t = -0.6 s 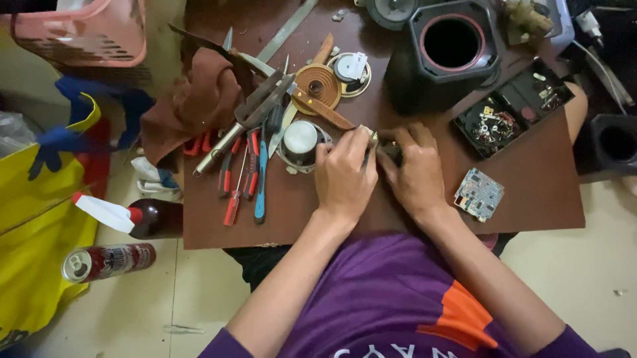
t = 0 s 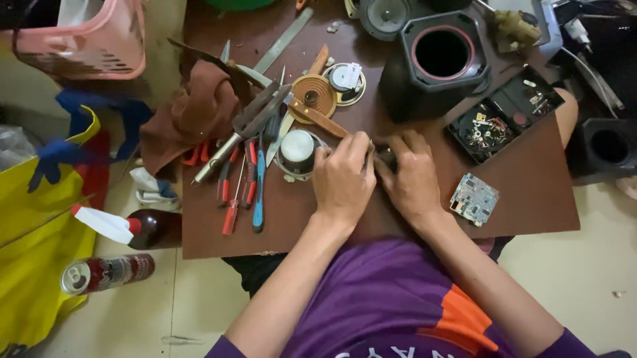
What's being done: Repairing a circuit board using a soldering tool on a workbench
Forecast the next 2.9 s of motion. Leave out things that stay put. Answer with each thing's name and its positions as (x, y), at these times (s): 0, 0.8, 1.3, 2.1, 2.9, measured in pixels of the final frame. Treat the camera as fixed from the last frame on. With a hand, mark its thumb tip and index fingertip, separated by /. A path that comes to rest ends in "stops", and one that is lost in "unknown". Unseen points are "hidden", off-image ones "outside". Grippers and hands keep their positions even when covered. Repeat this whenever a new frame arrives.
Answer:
small dark-handled metal tool: (368, 152) (357, 156) (352, 161) (361, 160) (349, 155)
left hand: (372, 152)/(369, 148) (366, 155)/(362, 154) (362, 156)/(359, 158) (368, 159)/(365, 158) (360, 153)/(356, 155)

